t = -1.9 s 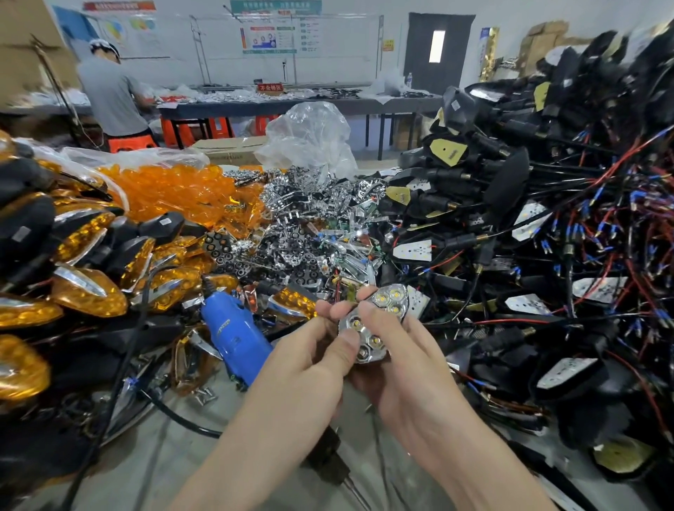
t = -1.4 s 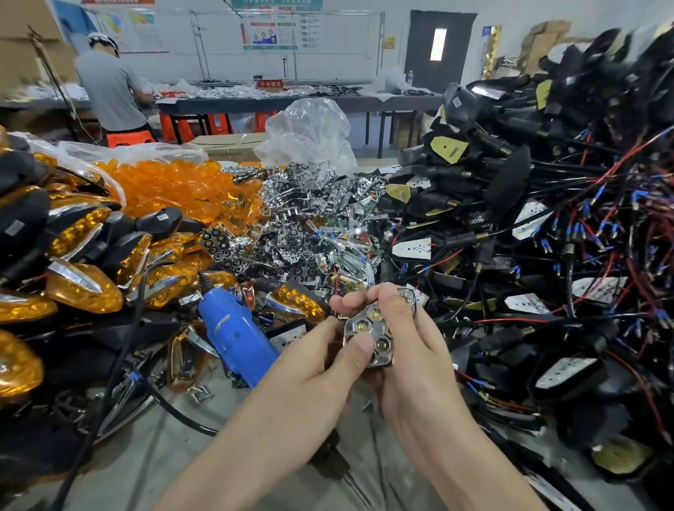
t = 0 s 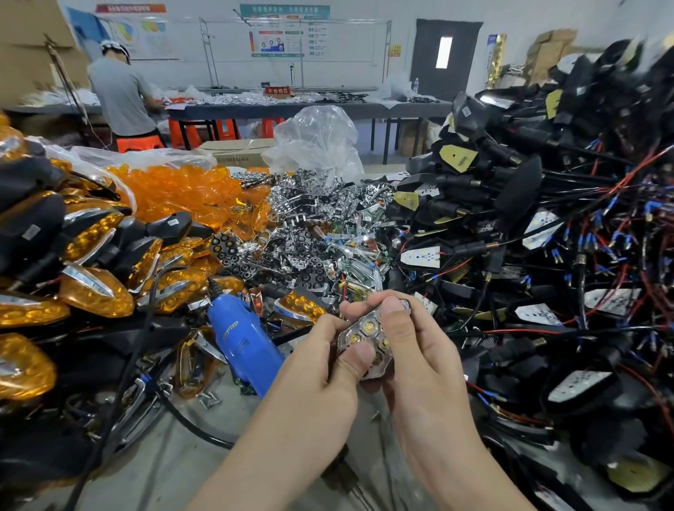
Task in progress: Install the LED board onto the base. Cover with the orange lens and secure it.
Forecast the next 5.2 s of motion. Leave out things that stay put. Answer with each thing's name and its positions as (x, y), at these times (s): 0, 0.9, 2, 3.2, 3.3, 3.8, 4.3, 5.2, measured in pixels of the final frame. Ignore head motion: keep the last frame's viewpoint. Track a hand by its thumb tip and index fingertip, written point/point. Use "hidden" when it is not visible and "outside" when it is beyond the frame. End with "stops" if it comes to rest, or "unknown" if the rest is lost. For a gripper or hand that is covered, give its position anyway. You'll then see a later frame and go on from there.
black turn signal housing with chrome LED reflector: (372, 339) (441, 331) (400, 278) (385, 300) (377, 303) (401, 291) (401, 285) (358, 303)
orange lens: hidden hidden hidden (340, 282) (330, 286) (330, 310) (337, 315) (338, 314)
left hand: (369, 341)/(375, 320) (362, 340)/(373, 357) (266, 224)/(252, 205) (339, 307)/(322, 251) (350, 311)/(334, 249) (368, 326)/(347, 284) (373, 334)/(352, 288) (367, 337)/(362, 275)
right hand: (391, 302)/(362, 307) (471, 274)/(447, 295) (397, 245)/(394, 246) (362, 273)/(363, 269) (350, 279)/(346, 275) (404, 253)/(394, 246) (393, 261)/(391, 247) (348, 275)/(337, 268)

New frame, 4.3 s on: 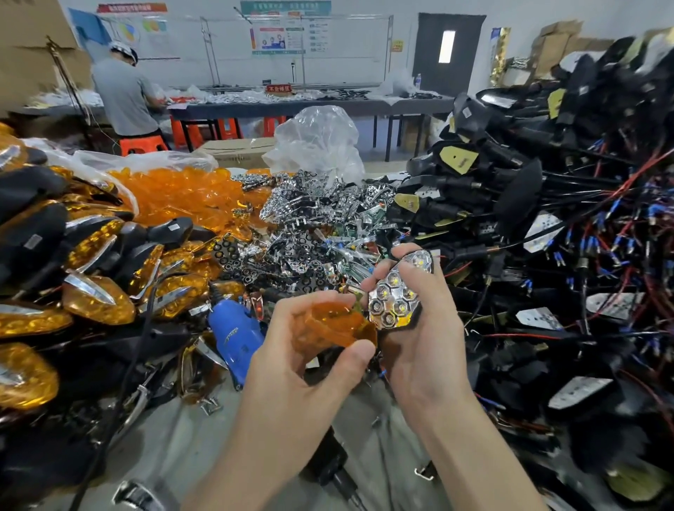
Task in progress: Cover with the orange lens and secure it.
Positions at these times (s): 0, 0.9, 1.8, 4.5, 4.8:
black turn signal housing with chrome LED reflector: (398, 295) (355, 314) (354, 307) (352, 318) (347, 315)
orange lens: (333, 327) (335, 324) (345, 300) (385, 299) (379, 282)
left hand: (369, 346)/(348, 300) (364, 347)/(359, 285) (333, 321)/(362, 300) (327, 317)/(356, 346) (324, 323)/(343, 328)
right hand: (390, 270)/(388, 257) (344, 285)/(333, 279) (332, 288)/(324, 269) (332, 294)/(332, 289) (324, 291)/(334, 276)

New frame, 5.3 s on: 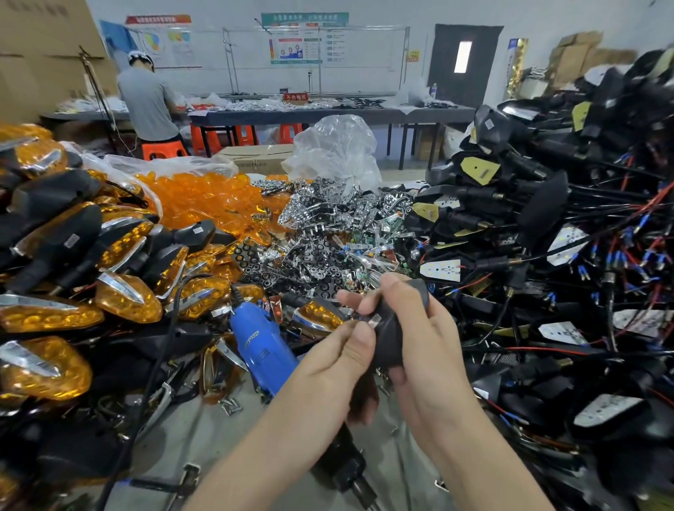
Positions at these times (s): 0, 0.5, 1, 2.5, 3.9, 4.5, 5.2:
black turn signal housing with chrome LED reflector: (391, 325) (395, 330) (419, 327) (461, 324) (392, 335) (413, 336) (443, 335)
left hand: (369, 321)/(391, 356) (390, 315)/(388, 351) (275, 239)/(274, 243) (384, 409)/(378, 413) (381, 314)/(382, 313) (328, 372)/(346, 335) (233, 424)/(249, 427)
right hand: (371, 274)/(370, 305) (397, 266)/(390, 301) (430, 267)/(423, 290) (476, 262)/(463, 289) (414, 282)/(382, 307) (438, 284)/(419, 301) (466, 291)/(459, 301)

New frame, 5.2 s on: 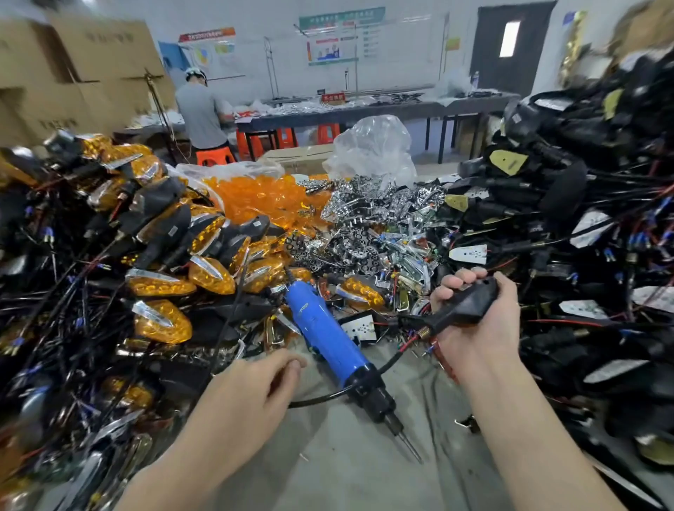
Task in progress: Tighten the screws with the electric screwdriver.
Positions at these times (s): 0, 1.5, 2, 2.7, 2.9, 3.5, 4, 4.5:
black turn signal housing with chrome LED reflector: (465, 305) (413, 304) (409, 307) (404, 305) (404, 307) (407, 309) stops
blue electric screwdriver: (333, 342) (274, 236) (277, 242) (282, 246) (278, 249) (281, 255) (281, 260) (286, 265)
left hand: (295, 362)/(305, 370) (263, 215)/(259, 219) (272, 223)/(266, 223) (276, 227)/(271, 230) (275, 228)/(270, 231) (282, 233)/(277, 235) (286, 238)/(280, 241) (289, 244)/(287, 249)
right hand: (487, 268)/(478, 275) (433, 259)/(411, 279) (430, 262)/(407, 283) (431, 261)/(395, 283) (431, 265)/(395, 284) (438, 268)/(402, 283) (439, 272)/(406, 284) (444, 274)/(410, 286)

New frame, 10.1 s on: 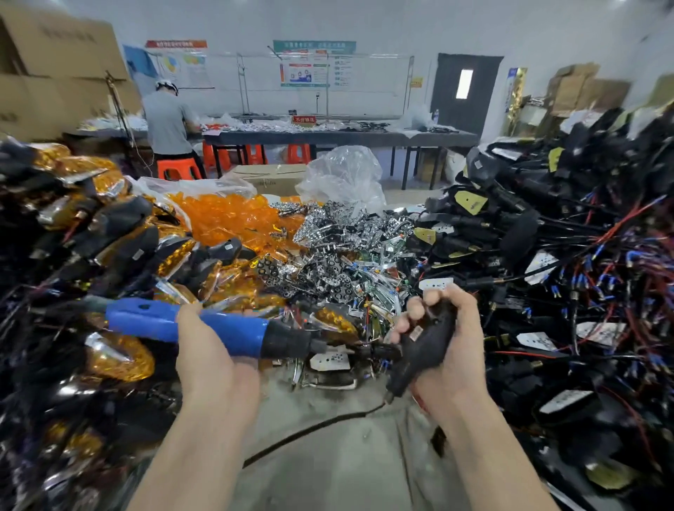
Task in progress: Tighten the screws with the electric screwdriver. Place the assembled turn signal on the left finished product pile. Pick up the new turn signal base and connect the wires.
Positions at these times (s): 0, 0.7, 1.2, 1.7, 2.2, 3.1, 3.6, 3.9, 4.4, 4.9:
black turn signal housing with chrome LED reflector: (427, 337) (372, 287) (179, 89) (82, 155) (90, 154) (99, 154) stops
orange lens: hidden (388, 304) (201, 100) (104, 152) stops
blue electric screwdriver: (216, 331) (262, 367) stops
black turn signal base with white board and wires: (438, 283) (438, 283) (438, 283) (438, 283) (438, 283) (444, 286) (450, 136) outside (450, 287) (410, 329)
left hand: (201, 299)/(211, 308) (276, 332)/(242, 312) (95, 90)/(98, 78) (67, 153)/(45, 166) (75, 167)/(32, 153) (435, 280)/(423, 276) (440, 124)/(442, 101) outside (378, 296)/(373, 293) (344, 348)/(342, 348)
right hand: (436, 284)/(426, 305) (406, 234)/(374, 249) (203, 23)/(190, 56) (244, 156)/(238, 160) (290, 192)/(279, 192) (490, 275)/(482, 262) (472, 166)/(509, 119) outside (439, 279)/(441, 267) (414, 309)/(411, 305)

